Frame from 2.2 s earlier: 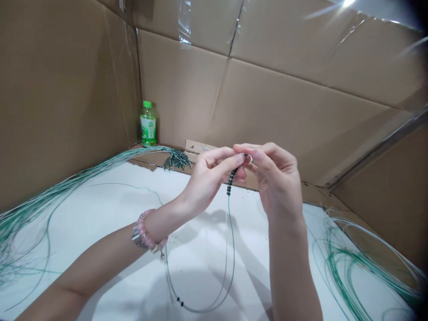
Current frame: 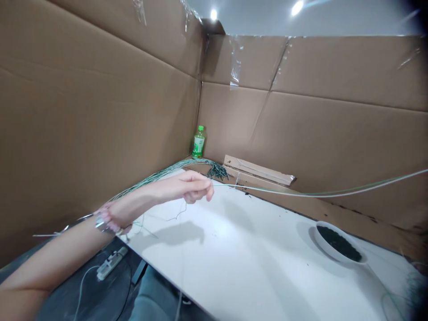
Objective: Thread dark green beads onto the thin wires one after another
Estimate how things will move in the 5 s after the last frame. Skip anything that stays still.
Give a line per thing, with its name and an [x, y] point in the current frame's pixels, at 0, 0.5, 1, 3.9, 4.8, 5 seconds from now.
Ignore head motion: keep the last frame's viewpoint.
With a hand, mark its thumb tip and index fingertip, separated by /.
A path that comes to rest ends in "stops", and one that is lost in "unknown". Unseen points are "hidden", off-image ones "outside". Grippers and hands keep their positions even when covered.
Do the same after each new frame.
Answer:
thin wire strung with dark green beads: [314, 194] [264, 219] [242, 249] [163, 169] [165, 170] hidden
left hand: [214, 183]/[207, 202] [193, 181]/[196, 180] [191, 189]/[190, 191] [111, 202]/[114, 202] [119, 194]/[116, 190] unknown

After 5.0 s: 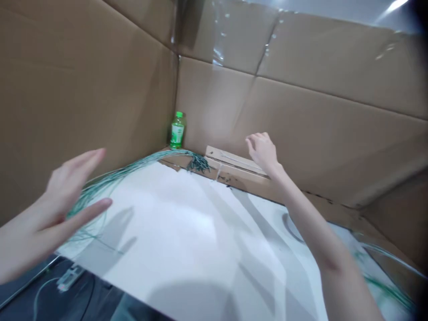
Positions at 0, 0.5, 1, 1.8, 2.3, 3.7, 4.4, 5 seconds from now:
right hand: [245, 143]/[247, 141] outside outside [407, 297]/[405, 294] [426, 288]/[420, 282] outside outside outside

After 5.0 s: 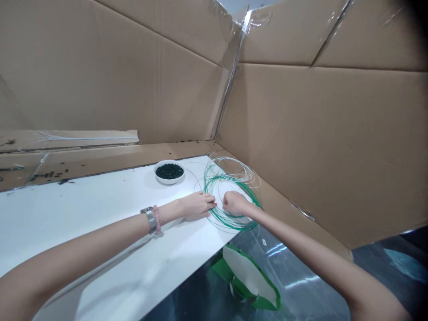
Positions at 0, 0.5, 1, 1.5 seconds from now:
thin pale green wire: [224, 207] [256, 125] [203, 116] [26, 85]
left hand: [211, 215]/[216, 208] [212, 219]/[218, 207] [213, 202]/[219, 193] unknown
right hand: [219, 206]/[221, 202] [255, 128]/[255, 131] unknown

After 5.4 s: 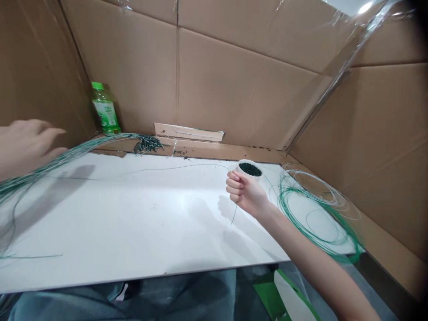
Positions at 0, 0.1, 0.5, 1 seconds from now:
thin pale green wire: [164, 169] [159, 175] [138, 169] [133, 168]
right hand: [232, 169]/[234, 180] [223, 173]/[224, 184] [201, 183]/[197, 194] [197, 178]/[204, 194]

